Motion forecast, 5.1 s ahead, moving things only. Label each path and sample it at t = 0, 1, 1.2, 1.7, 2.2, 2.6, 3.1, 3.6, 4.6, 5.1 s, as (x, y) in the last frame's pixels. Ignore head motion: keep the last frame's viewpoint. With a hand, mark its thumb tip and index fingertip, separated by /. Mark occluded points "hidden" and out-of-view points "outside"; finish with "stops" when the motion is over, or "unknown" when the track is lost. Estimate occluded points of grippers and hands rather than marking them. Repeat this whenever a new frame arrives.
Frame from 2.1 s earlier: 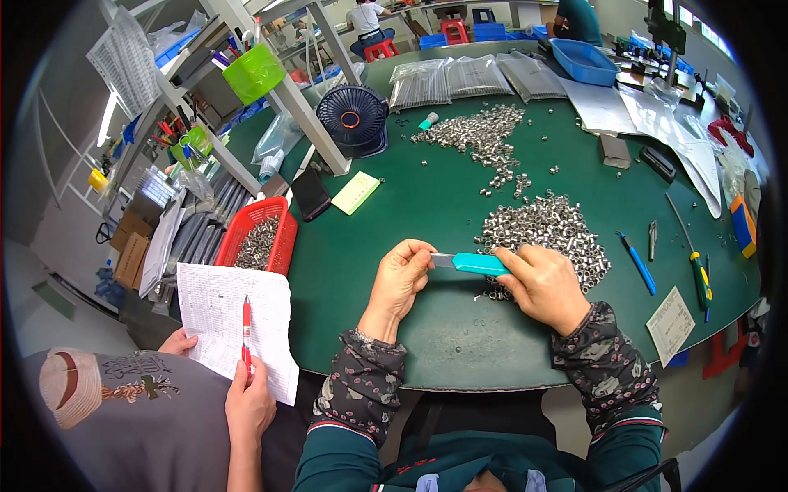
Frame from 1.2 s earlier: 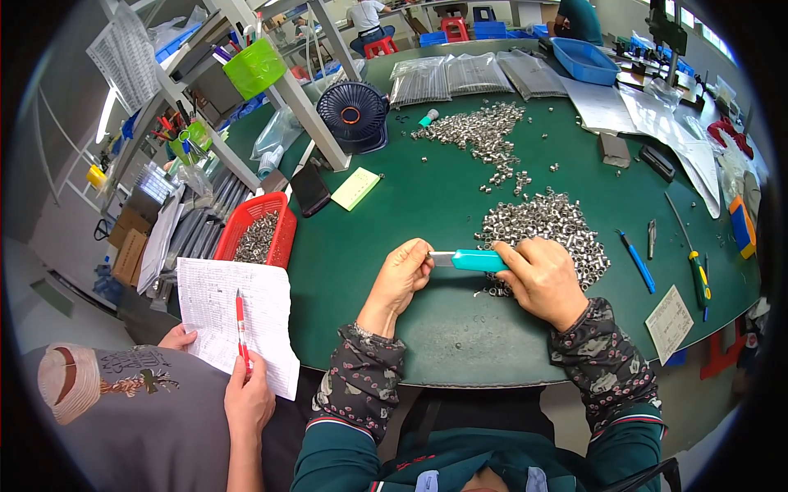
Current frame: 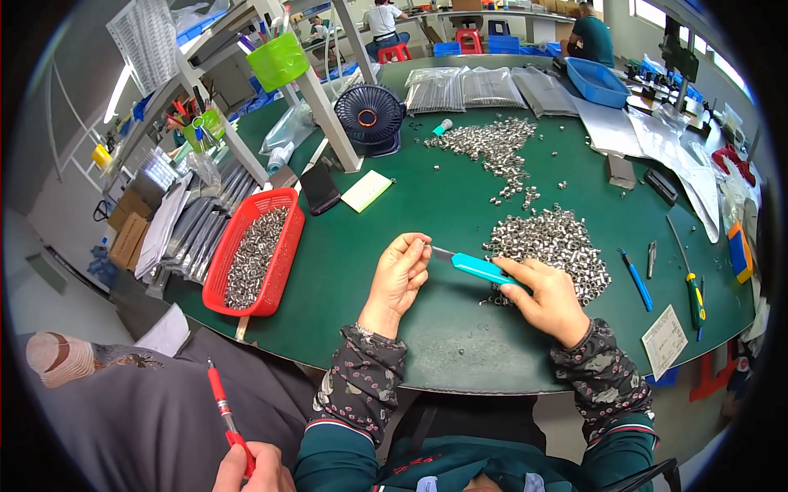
teal utility knife: (481, 268) (480, 270) (479, 270) (481, 273) (509, 237) (524, 225) (514, 231) (484, 270) (484, 269) (495, 254)
small metal sleeve: hidden hidden hidden hidden hidden hidden (472, 273) (432, 252) stops
left hand: (416, 241)/(425, 239) (421, 240)/(429, 253) (420, 238)/(429, 255) (397, 231)/(410, 246) (407, 237)/(414, 238) (480, 298)/(477, 290) (474, 275)/(471, 273) (421, 244)/(430, 246) (422, 240)/(431, 260) (417, 237)/(427, 253)
right hand: (505, 291)/(501, 263) (504, 290)/(501, 261) (507, 289)/(498, 258) (516, 292)/(515, 266) (534, 265)/(539, 238) (539, 253)/(549, 228) (533, 259)/(542, 233) (511, 289)/(509, 266) (510, 288)/(511, 261) (520, 277)/(522, 251)

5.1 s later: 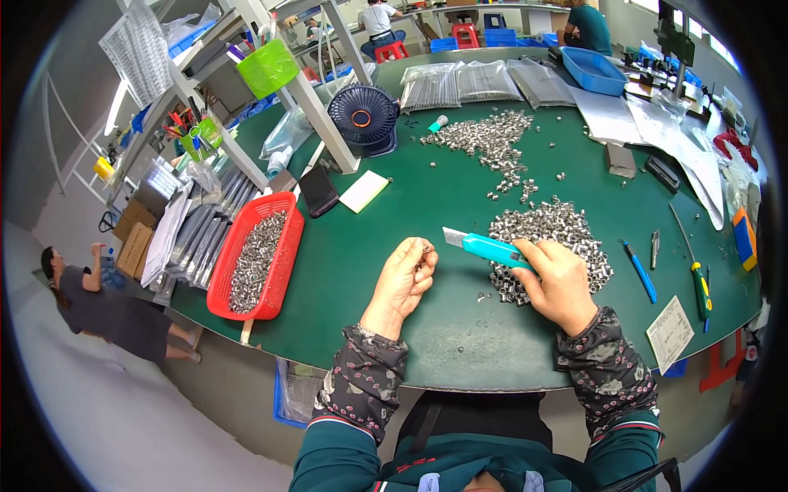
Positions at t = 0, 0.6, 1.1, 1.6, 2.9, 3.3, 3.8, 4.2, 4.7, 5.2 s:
teal utility knife: (492, 250) (481, 272) (485, 269) (477, 301) (480, 259) (487, 260) (482, 266) (483, 268) (476, 267) (481, 251)
small metal sleeve: (426, 248) (429, 263) (432, 272) (412, 240) (430, 253) (427, 245) (428, 249) (432, 252) (425, 246) (425, 249)
left hand: (414, 235)/(425, 252) (424, 243)/(427, 264) (434, 252)/(425, 276) (400, 234)/(411, 237) (419, 247)/(430, 248) (416, 242)/(427, 241) (421, 247)/(426, 242) (429, 249)/(431, 245) (419, 243)/(421, 240) (420, 247)/(423, 244)
right hand: (519, 272)/(519, 245) (509, 288)/(508, 264) (517, 280)/(513, 252) (505, 308)/(500, 288) (510, 282)/(511, 254) (511, 281)/(514, 256) (507, 287)/(508, 262) (507, 287)/(509, 267) (501, 288)/(503, 268) (506, 277)/(511, 256)

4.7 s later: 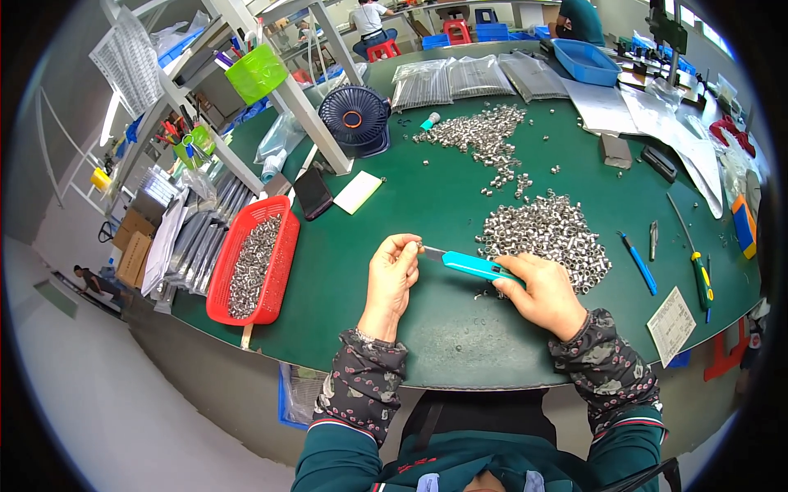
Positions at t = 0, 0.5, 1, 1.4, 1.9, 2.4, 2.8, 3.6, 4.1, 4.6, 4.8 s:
teal utility knife: (472, 264) (476, 249) (509, 218) (504, 225) (478, 259) (479, 263) (479, 262) (476, 266) (475, 268) (493, 245) (488, 262)
small metal sleeve: hidden hidden hidden (464, 232) (426, 243) (428, 248) (427, 250) (423, 255) (422, 263) (414, 254) (414, 243)
left hand: (414, 242)/(416, 239) (416, 247)/(419, 244) (466, 245)/(464, 235) (462, 240)/(456, 234) (421, 247)/(424, 237) (421, 245)/(428, 244) (419, 242)/(428, 248) (416, 239)/(421, 261) (423, 249)/(412, 270) (416, 243)/(406, 269) (409, 237)/(413, 248)
right hand: (498, 285)/(499, 265) (502, 274)/(507, 252) (529, 247)/(537, 220) (523, 251)/(531, 227) (502, 280)/(502, 261) (505, 282)/(505, 262) (505, 279)/(504, 259) (504, 283)/(504, 262) (507, 284)/(505, 257) (518, 268)/(518, 241) (512, 276)/(506, 252)

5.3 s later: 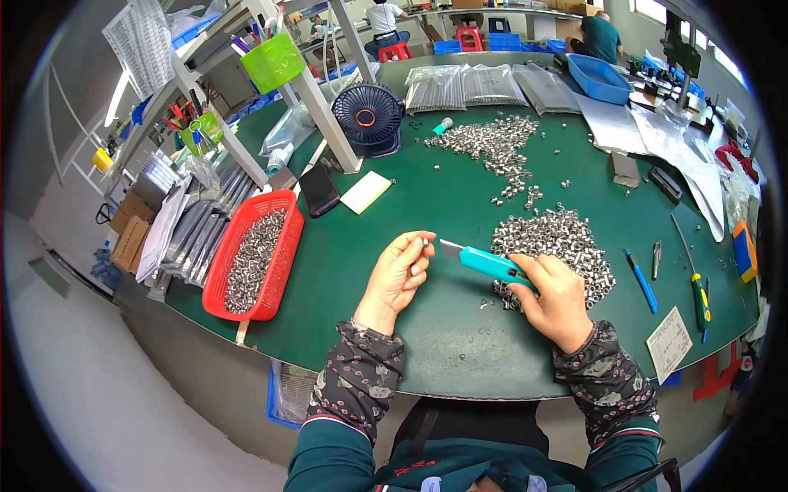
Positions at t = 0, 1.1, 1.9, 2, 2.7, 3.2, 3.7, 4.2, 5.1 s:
left hand: (418, 239)/(429, 236) (427, 248)/(431, 247) (424, 241)/(430, 245) (424, 240)/(431, 245) (418, 237)/(428, 240) (425, 242)/(431, 238) (430, 246)/(435, 244) (432, 249)/(432, 250) (423, 244)/(428, 251)
right hand: (516, 288)/(517, 260) (508, 294)/(507, 271) (508, 291)/(513, 265) (506, 296)/(507, 273) (511, 288)/(515, 262) (510, 288)/(512, 266) (509, 292)/(507, 272) (507, 294)/(503, 283) (513, 283)/(517, 259)

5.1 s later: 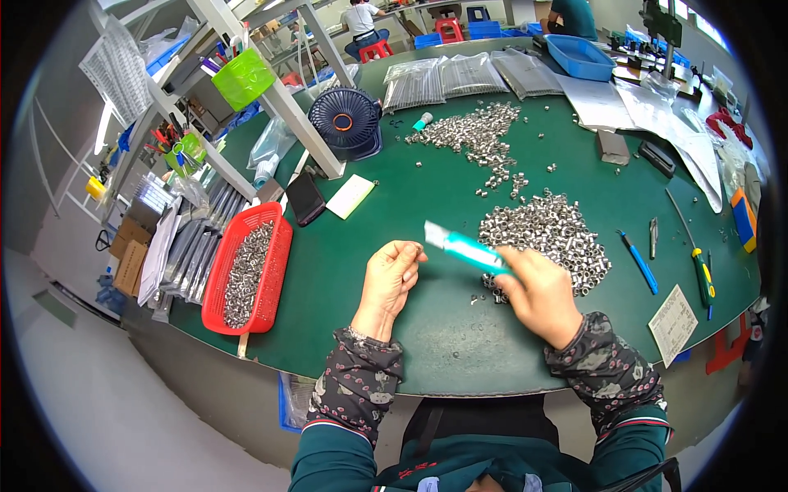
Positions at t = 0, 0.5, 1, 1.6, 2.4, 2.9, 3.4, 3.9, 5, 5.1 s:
teal utility knife: (474, 253) (505, 219) (497, 223) (478, 261) (477, 266) (477, 268) (481, 264) (483, 254) (477, 258) (475, 263)
small metal sleeve: hidden hidden hidden (415, 235) (426, 250) (424, 256) (430, 263) (423, 239) (413, 234) (416, 237)
left hand: (411, 243)/(417, 249) (437, 246)/(435, 244) (462, 249)/(460, 246) (406, 235)/(415, 229) (417, 237)/(424, 248) (419, 241)/(423, 255) (428, 253)/(421, 271) (413, 237)/(421, 240) (403, 230)/(414, 227) (407, 232)/(416, 230)
right hand: (504, 276)/(506, 251) (523, 248)/(528, 224) (520, 252)/(525, 228) (502, 281)/(503, 258) (501, 284)/(500, 265) (503, 285)/(503, 261) (514, 274)/(508, 249) (512, 273)/(511, 249) (507, 283)/(505, 256) (504, 284)/(503, 258)

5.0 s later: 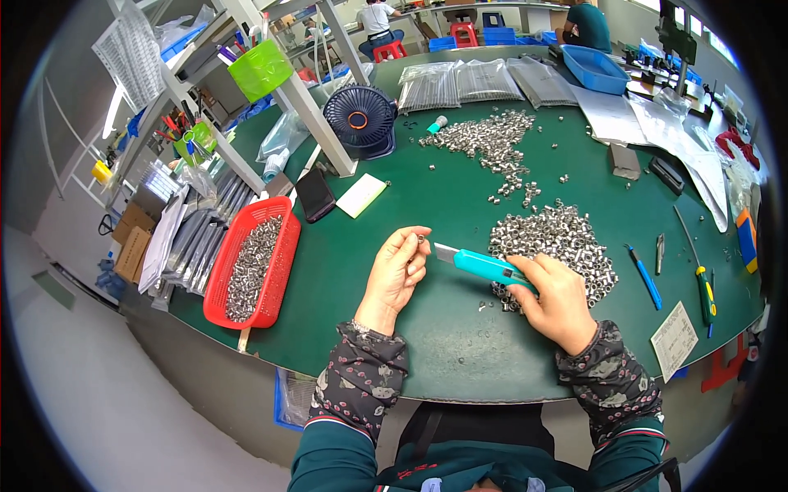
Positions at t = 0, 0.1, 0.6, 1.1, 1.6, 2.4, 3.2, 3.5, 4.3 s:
teal utility knife: (485, 266) (482, 271) (489, 249) (484, 267) (481, 272) (512, 237) (488, 263) stops
left hand: (411, 234)/(422, 231) (416, 237)/(425, 235) (422, 239)/(430, 244) (415, 237)/(422, 235) (423, 244)/(430, 240) (481, 291)/(485, 278) (428, 244)/(433, 237) (428, 243)/(436, 237) (428, 239)/(438, 245)
right hand: (513, 293)/(513, 266) (510, 293)/(511, 267) (515, 281)/(517, 256) (511, 289)/(511, 266) (507, 293)/(507, 273) (532, 266)/(539, 240) (513, 286)/(514, 262) stops

